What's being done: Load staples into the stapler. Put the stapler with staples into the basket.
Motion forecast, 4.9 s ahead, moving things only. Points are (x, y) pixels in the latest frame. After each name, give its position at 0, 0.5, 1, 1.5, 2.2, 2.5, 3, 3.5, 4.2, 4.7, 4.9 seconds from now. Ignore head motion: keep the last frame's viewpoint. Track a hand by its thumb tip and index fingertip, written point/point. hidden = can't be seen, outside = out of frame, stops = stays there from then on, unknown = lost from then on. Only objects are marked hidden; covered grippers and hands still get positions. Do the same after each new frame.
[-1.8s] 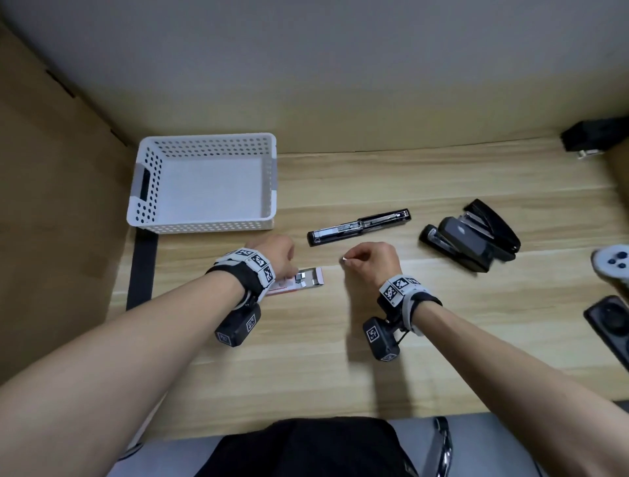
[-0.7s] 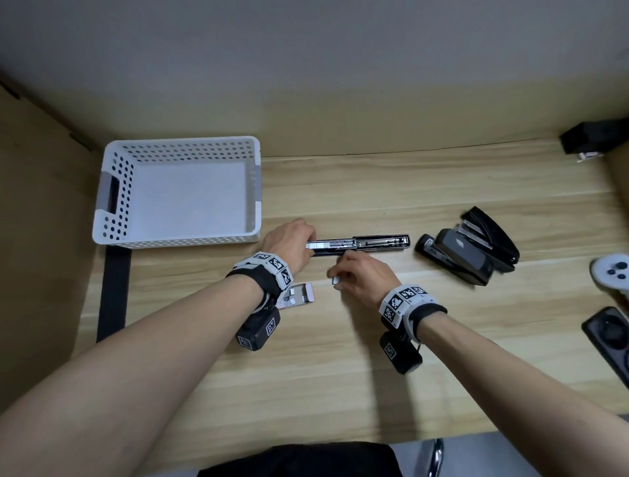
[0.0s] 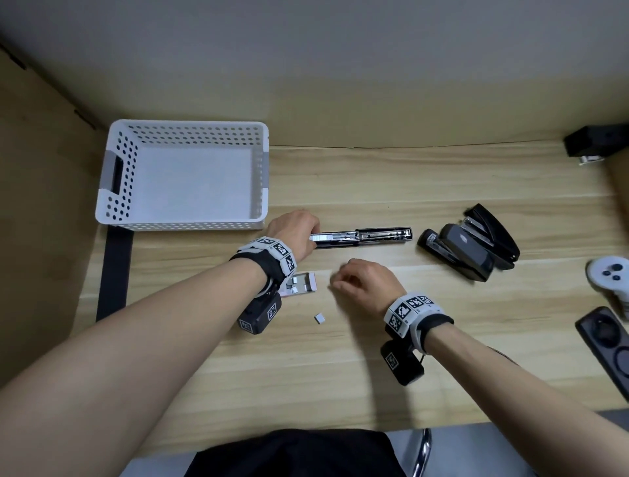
small black stapler: (360, 237) (347, 247) (333, 253) (325, 255) (338, 255) (337, 253) (349, 255) (306, 256) (303, 263) (333, 257) (337, 242)
short staple strip: (319, 318) (318, 317) (333, 253) (328, 252) hidden hidden hidden hidden hidden hidden hidden
left hand: (315, 242)/(317, 233) (301, 253)/(303, 244) (298, 254)/(303, 247) (294, 254)/(301, 249) (296, 255)/(302, 248) (298, 255)/(303, 246) (299, 256)/(302, 250) (287, 268)/(289, 252) (277, 259)/(286, 247) (320, 266)/(318, 250) (324, 248)/(319, 235)
right hand: (334, 284)/(337, 285) (311, 326)/(326, 313) (332, 257)/(334, 255) (330, 255)/(326, 250) (341, 266)/(327, 253) (345, 264)/(334, 248) (391, 263)/(388, 247) (323, 257)/(316, 242) (310, 271)/(301, 250) (370, 274)/(368, 253) (378, 270)/(373, 257)

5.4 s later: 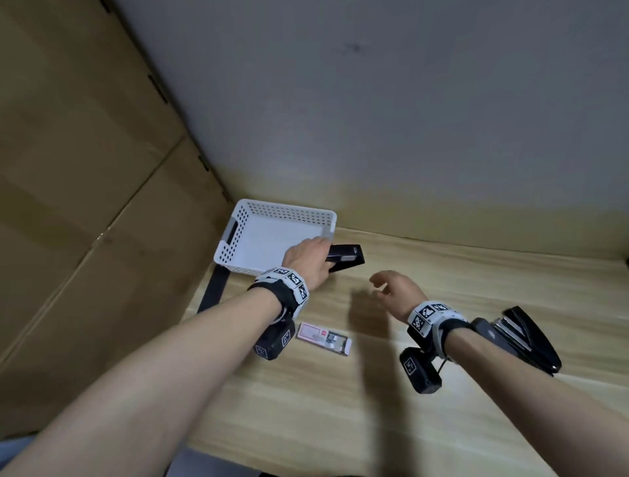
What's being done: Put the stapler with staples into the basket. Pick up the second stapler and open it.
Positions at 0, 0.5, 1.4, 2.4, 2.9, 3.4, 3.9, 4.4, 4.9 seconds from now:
small black stapler: (343, 257) (263, 226) (263, 227) (255, 218) (250, 234) stops
gray and black stapler: (494, 335) (494, 335) (494, 335) (494, 335) (484, 336) (473, 336) (385, 317) (360, 308) (351, 306)
left hand: (330, 260)/(328, 250) (253, 228)/(246, 230) (252, 242)/(264, 227) (249, 231)/(252, 222) (331, 258)/(328, 250) (388, 315)/(383, 307) (330, 315)/(333, 308) (344, 317)/(348, 295) (348, 318)/(351, 302)
right hand: (375, 292)/(371, 282) (319, 251)/(315, 247) (323, 252)/(316, 252) (325, 254)/(317, 253) (429, 308)/(417, 303) (475, 350)/(479, 329) (382, 325)/(380, 308) (379, 319)/(378, 296) (355, 317)/(356, 300)

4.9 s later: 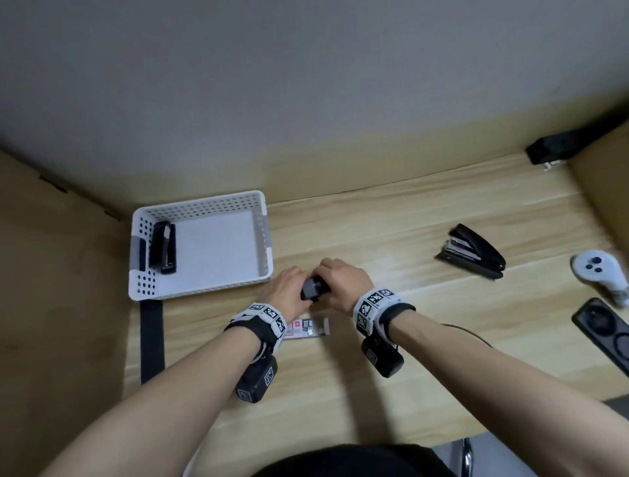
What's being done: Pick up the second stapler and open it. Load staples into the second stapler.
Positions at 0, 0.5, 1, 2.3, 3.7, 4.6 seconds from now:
gray and black stapler: (314, 288) (329, 274) (356, 272) stops
left hand: (314, 299)/(312, 281) (306, 294)/(307, 278) (306, 295)/(306, 279) (289, 320)/(293, 305) (284, 351)/(286, 337) (304, 345)/(301, 329)
right hand: (322, 296)/(316, 278) (341, 274)/(341, 255) (387, 263)/(390, 233) (346, 274)/(346, 264) (331, 336)/(332, 334) (346, 325)/(349, 316)

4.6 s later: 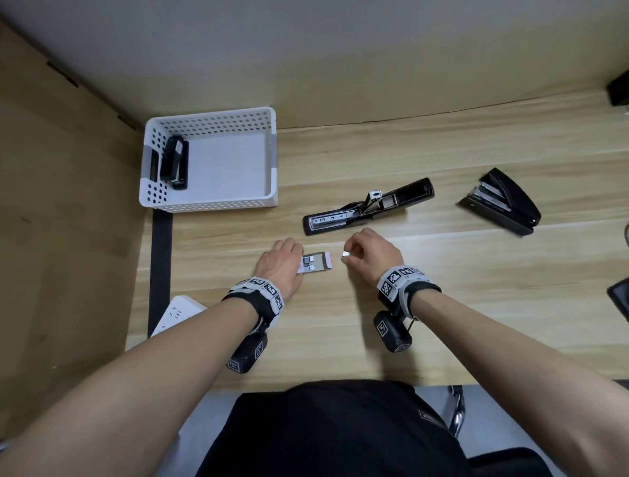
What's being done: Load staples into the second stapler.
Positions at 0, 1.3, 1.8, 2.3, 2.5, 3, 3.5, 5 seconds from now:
staple box: (313, 263) (306, 263) (297, 267) (299, 271) (300, 271) (301, 272) (300, 271) (297, 275)
short staple strip: (346, 254) (330, 250) (333, 256) (337, 263) (337, 263) (334, 270) (335, 269) (315, 220)
left hand: (299, 272)/(298, 257) (293, 269)/(293, 255) (281, 275)/(283, 260) (281, 278)/(285, 264) (282, 280)/(285, 265) (281, 279)/(287, 264) (284, 279)/(286, 263) (288, 237)/(286, 235)
right hand: (343, 259)/(349, 251) (333, 255)/(330, 242) (335, 254)/(335, 255) (332, 266)/(344, 259) (337, 266)/(340, 263) (331, 277)/(339, 269) (332, 274)/(333, 268) (317, 222)/(317, 217)

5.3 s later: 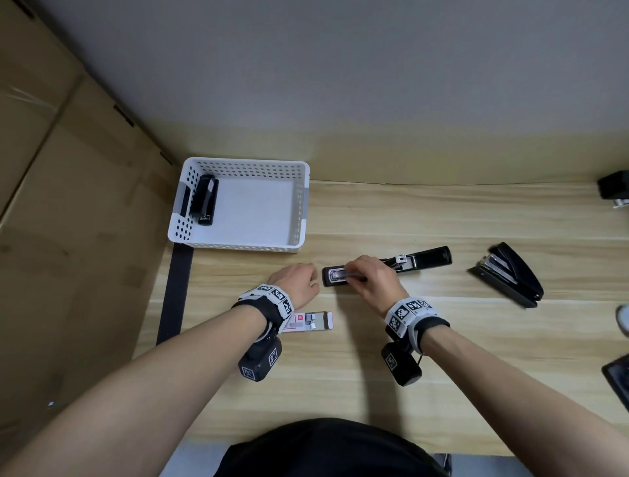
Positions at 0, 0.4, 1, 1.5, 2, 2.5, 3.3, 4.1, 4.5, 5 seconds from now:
staple box: (308, 322) (308, 322) (308, 322) (308, 322) (308, 322) (293, 323) (295, 326) (318, 335) stops
short staple strip: hidden hidden hidden hidden hidden hidden (329, 308) (338, 300) (337, 286) (339, 272)
left hand: (316, 281)/(315, 277) (340, 271)/(340, 269) (352, 270)/(340, 268) (374, 266)/(357, 266) (326, 277)/(326, 280) (284, 335)/(286, 317) (285, 328)/(286, 316) (342, 303)/(341, 294) (342, 287)/(338, 283) (342, 271)/(338, 269)
right hand: (349, 281)/(347, 273) (389, 305)/(385, 305) (397, 300)/(390, 301) (393, 300)/(389, 300) (363, 305)/(360, 305) (310, 326)/(311, 316) (326, 304)/(330, 311) (351, 307)/(351, 309) (351, 299)/(350, 301) (362, 299)/(362, 299)

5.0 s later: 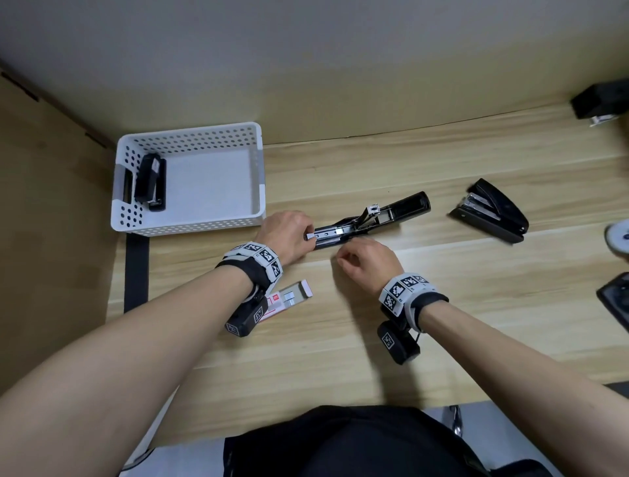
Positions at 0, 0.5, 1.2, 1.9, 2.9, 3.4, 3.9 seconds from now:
staple box: (285, 299) (285, 299) (285, 299) (285, 299) (267, 310) (285, 302) (286, 300)
short staple strip: (311, 236) (309, 235) (308, 236) (339, 232) hidden hidden hidden
left hand: (314, 235)/(309, 233) (312, 234)/(309, 233) (315, 238)/(311, 232) (317, 244)/(331, 233) (274, 315)/(273, 299) (281, 295)/(278, 283) (302, 274)/(302, 259)
right hand: (339, 260)/(340, 261) (337, 254)/(337, 255) (338, 254)/(338, 255) (351, 263)/(351, 264) (288, 299)/(288, 295) (307, 273)/(308, 272) (316, 262)/(318, 265)

